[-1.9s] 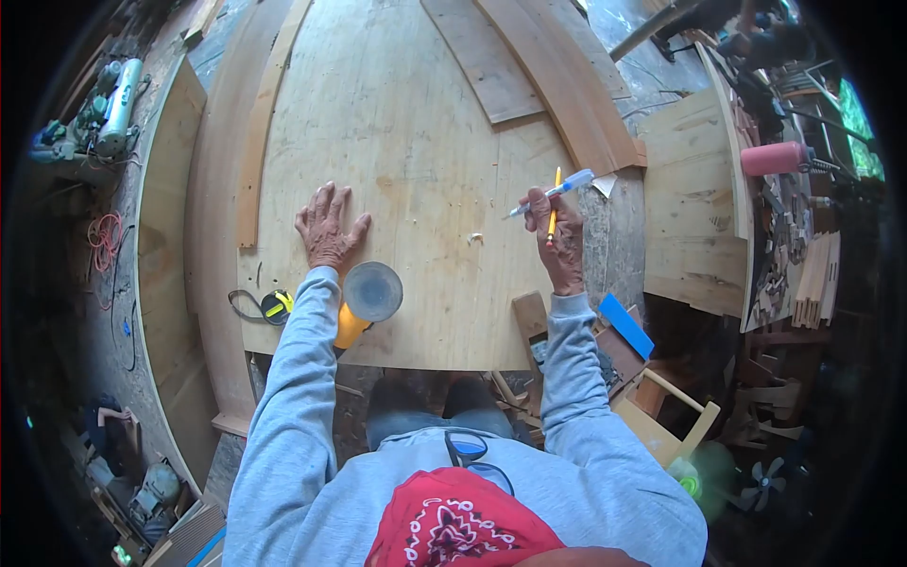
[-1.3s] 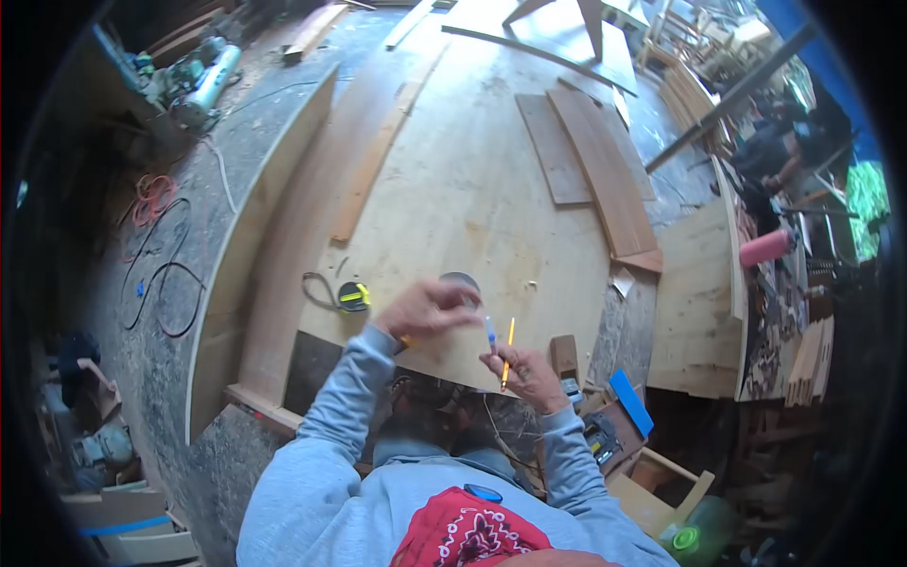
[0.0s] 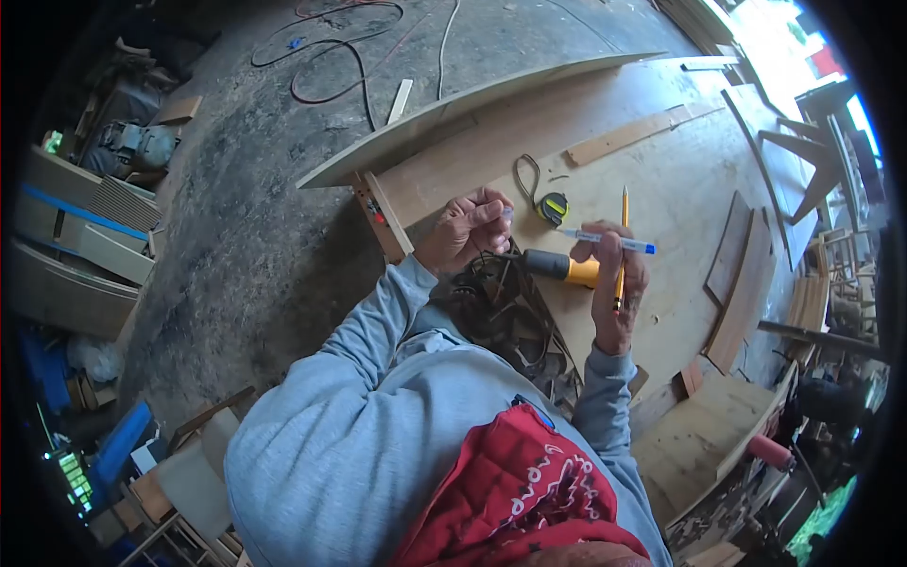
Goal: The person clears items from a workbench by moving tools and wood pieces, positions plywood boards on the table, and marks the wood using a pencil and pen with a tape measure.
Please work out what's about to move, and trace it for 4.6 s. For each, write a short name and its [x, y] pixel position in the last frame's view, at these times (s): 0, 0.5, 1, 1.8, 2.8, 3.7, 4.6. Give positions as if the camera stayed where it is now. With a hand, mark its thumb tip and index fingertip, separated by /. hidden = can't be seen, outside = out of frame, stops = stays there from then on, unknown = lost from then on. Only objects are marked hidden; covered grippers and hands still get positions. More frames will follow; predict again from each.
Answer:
clear pen with blue end: [609, 240] [580, 242] [571, 250] [549, 125] [547, 55] [578, 131] [597, 198]
yellow pencil: [622, 249] [601, 253] [583, 254] [556, 147] [540, 66] [584, 137] [597, 206]
large pale plywood sheet: [461, 116] [461, 116] [461, 116] [450, 126] [467, 119] [457, 159] [468, 179]
left hand: [492, 204]/[508, 205] [517, 223]/[533, 227] [527, 228]/[534, 243] [304, 192]/[334, 201] [315, 161]/[326, 161] [378, 220]/[393, 219] [390, 311]/[398, 297]
right hand: [606, 233]/[588, 230] [585, 240]/[567, 234] [561, 243]/[552, 239] [530, 126]/[534, 140] [530, 69]/[534, 77] [559, 135]/[560, 131] [581, 195]/[579, 198]

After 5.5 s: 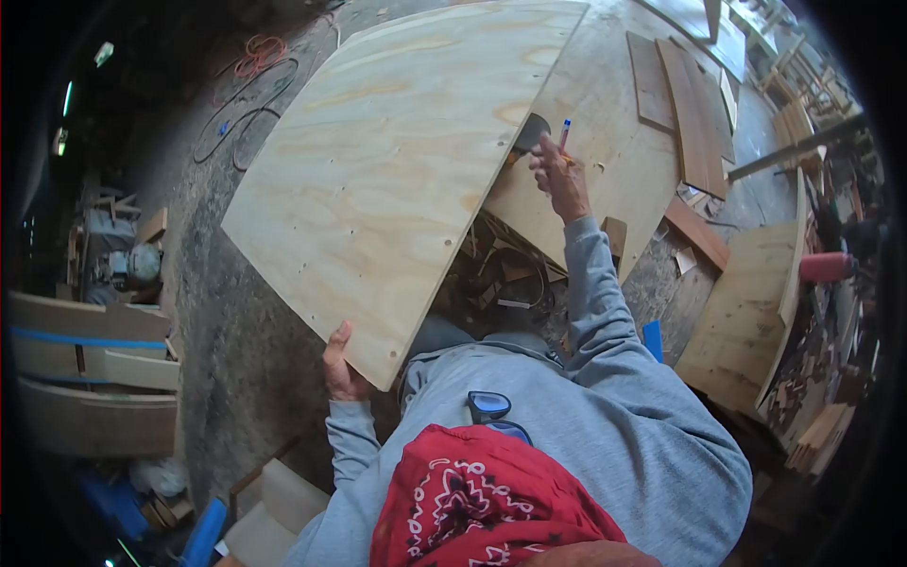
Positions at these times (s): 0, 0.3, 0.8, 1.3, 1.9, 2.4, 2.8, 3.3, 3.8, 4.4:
clear pen with blue end: [563, 139] [538, 161] [539, 197] [500, 288] [527, 274] [504, 233] [529, 203] [559, 166] [587, 132] [496, 127]
yellow pencil: [564, 159] [552, 177] [553, 209] [518, 304] [539, 270] [517, 239] [543, 211] [575, 176] [605, 143] [516, 144]
black and yellow tape measure: hidden hidden hidden hidden hidden hidden hidden hidden [578, 146] [486, 199]
left hand: [343, 324]/[360, 306] [325, 318]/[340, 298] [326, 308]/[344, 288] [337, 302]/[351, 283] [333, 292]/[348, 281] [328, 293]/[343, 282] [325, 296]/[342, 279] [334, 302]/[356, 291] [366, 298]/[380, 284] [393, 307]/[406, 294]
right hand: [546, 137]/[536, 151] [533, 171]/[529, 175] [541, 188]/[525, 185] [503, 293]/[487, 292] [534, 265]/[522, 244] [494, 238]/[492, 225] [433, 135]/[437, 117] [437, 129]/[437, 109] [552, 152]/[576, 127] [481, 153]/[494, 128]

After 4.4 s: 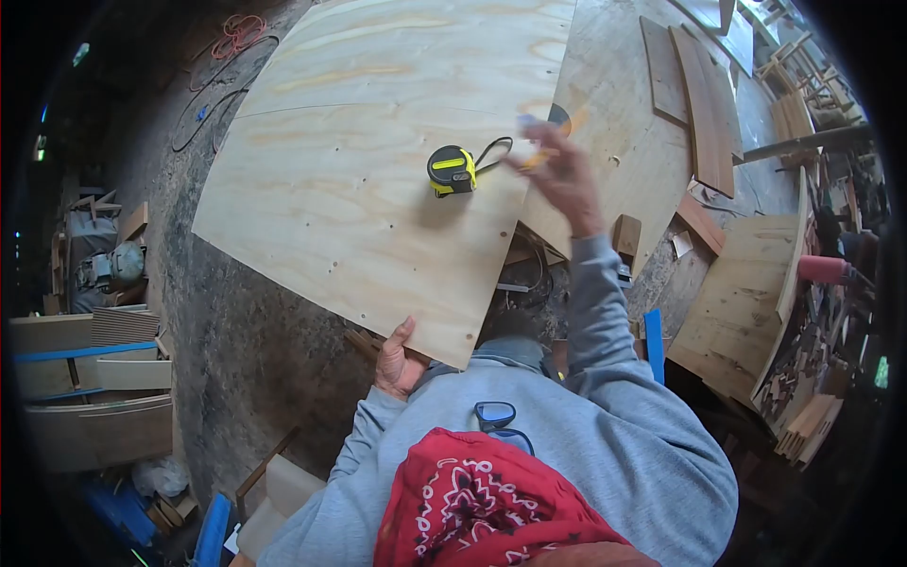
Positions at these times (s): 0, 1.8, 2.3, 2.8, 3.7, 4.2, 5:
clear pen with blue end: [527, 125] hidden [673, 195] [640, 205] [566, 230] [576, 269] [658, 252]
yellow pencil: [550, 146] [671, 178] hidden hidden [571, 241] [581, 278] [657, 264]
large pale plywood sheet: [390, 156] [424, 167] [411, 167] [402, 154] [397, 162] [435, 156] [442, 171]
orange and black angle grinder: [557, 120] [618, 163] [627, 166] [628, 165] [662, 139] stops
wooden hand plane: [625, 244] [625, 244] [625, 244] [625, 244] [625, 244] [625, 244] [638, 258]
left hand: [410, 321]/[420, 303] [469, 327]/[470, 311] [471, 319]/[477, 311] [317, 272]/[323, 265] [320, 272]/[326, 264] [324, 277]/[333, 272] [332, 281]/[344, 277]
right hand: [509, 154]/[524, 126] [665, 171]/[663, 165] [653, 186]/[657, 188] [593, 159]/[611, 171] [552, 233]/[557, 242] [562, 268]/[563, 280] [639, 251]/[647, 253]

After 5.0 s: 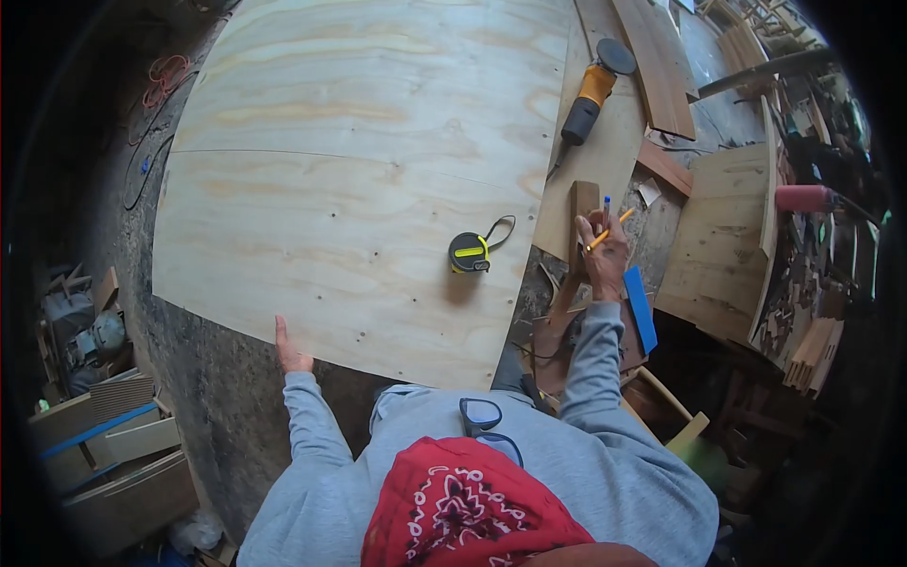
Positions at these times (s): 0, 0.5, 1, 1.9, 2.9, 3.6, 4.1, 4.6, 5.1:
clear pen with blue end: [607, 217] [594, 194] [569, 113] [617, 321] hidden [561, 380] [541, 307] [550, 298] [552, 300]
yellow pencil: [608, 231] [600, 209] [576, 126] [615, 335] hidden hidden hidden [549, 317] [549, 314]
large pale plywood sheet: [361, 177] [362, 173] [362, 168] [387, 189] [400, 190] [385, 204] [339, 194] [313, 197] [311, 199]
orange and black angle grinder: [595, 89] [595, 89] [595, 89] [615, 298] hidden [576, 372] [544, 395] stops
wooden hand plane: [585, 227] [580, 199] [401, 183] stops
right hand: [583, 220]/[595, 220] [558, 203]/[578, 196] [533, 116]/[561, 128] [591, 323]/[603, 322] [556, 368]/[552, 382] [559, 366]/[552, 372] [533, 307]/[529, 313] [543, 293]/[538, 306] [543, 290]/[545, 307]

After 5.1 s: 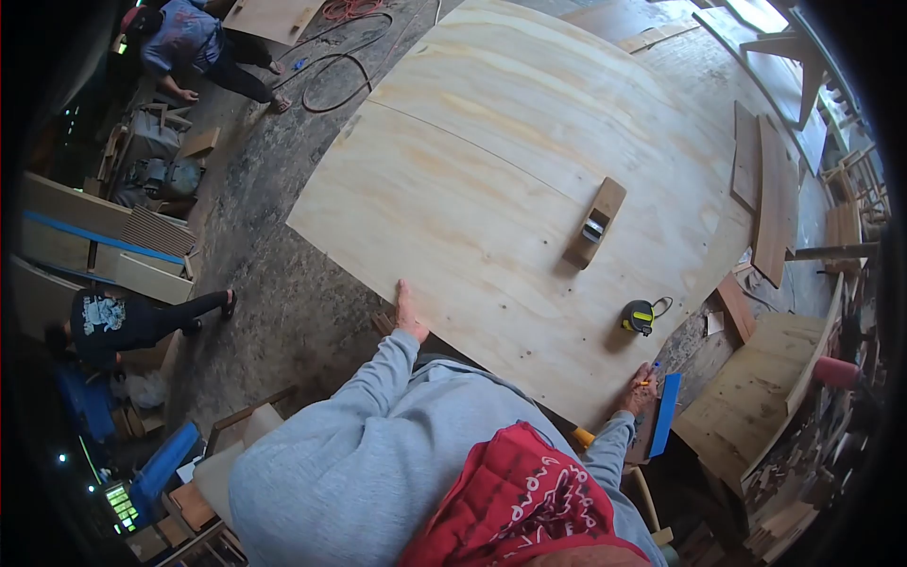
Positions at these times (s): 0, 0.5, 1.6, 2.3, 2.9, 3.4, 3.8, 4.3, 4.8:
clear pen with blue end: [649, 373] [659, 393] [656, 384] [659, 382] [663, 332] stops
yellow pencil: [642, 383] [653, 403] [653, 391] [658, 370] [663, 348] [657, 346] [659, 345] stops
large pale plywood sheet: [524, 198] [552, 189] [534, 194] [531, 203] stops
black and yellow tape measure: [638, 318] [638, 318] [638, 318] [638, 318] [647, 336] stops
left hand: [399, 282]/[419, 278] [414, 298]/[432, 290] [414, 298]/[433, 291] [413, 299]/[435, 292] [422, 300]/[370, 277] [467, 324]/[447, 268] [463, 324]/[447, 267] unknown
right hand: [648, 363]/[639, 376] [654, 387]/[647, 396] [655, 376]/[644, 385] [654, 375]/[648, 384] [641, 328]/[662, 330] [632, 330]/[663, 327] [632, 329]/[660, 327] [632, 329]/[659, 327] [644, 331]/[661, 328]

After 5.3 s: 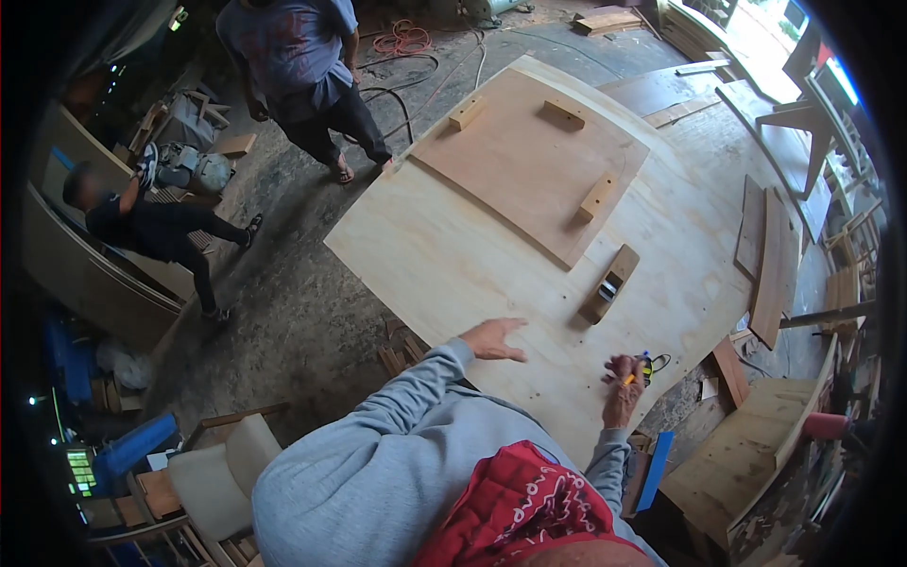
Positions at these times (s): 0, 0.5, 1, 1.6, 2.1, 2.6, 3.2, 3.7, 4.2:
clear pen with blue end: [639, 361] [572, 366] [554, 363] [553, 357] [535, 343] [491, 284] [470, 264] [488, 274] [476, 275]
yellow pencil: [631, 378] [600, 369] [647, 374] [602, 385] [579, 361] [540, 312] [529, 307] [520, 303] [512, 295]
black and yellow tape measure: [641, 371] [641, 371] [637, 368] [583, 373] [558, 359] [517, 315] [496, 290] [510, 309] [499, 304]
left hand: [522, 360]/[524, 318] [557, 382]/[570, 377] [559, 385]/[552, 385] [561, 373]/[557, 384] [551, 363]/[551, 368] [499, 301]/[500, 309] [483, 278]/[486, 280] [499, 291]/[498, 301] [489, 285]/[484, 300]
right hand: [628, 360]/[621, 358] [591, 356]/[589, 350] [623, 373]/[650, 354] [584, 386]/[591, 356] [552, 370]/[562, 342] [516, 307]/[524, 306] [493, 271]/[495, 280] [499, 301]/[511, 289] [474, 310]/[498, 286]

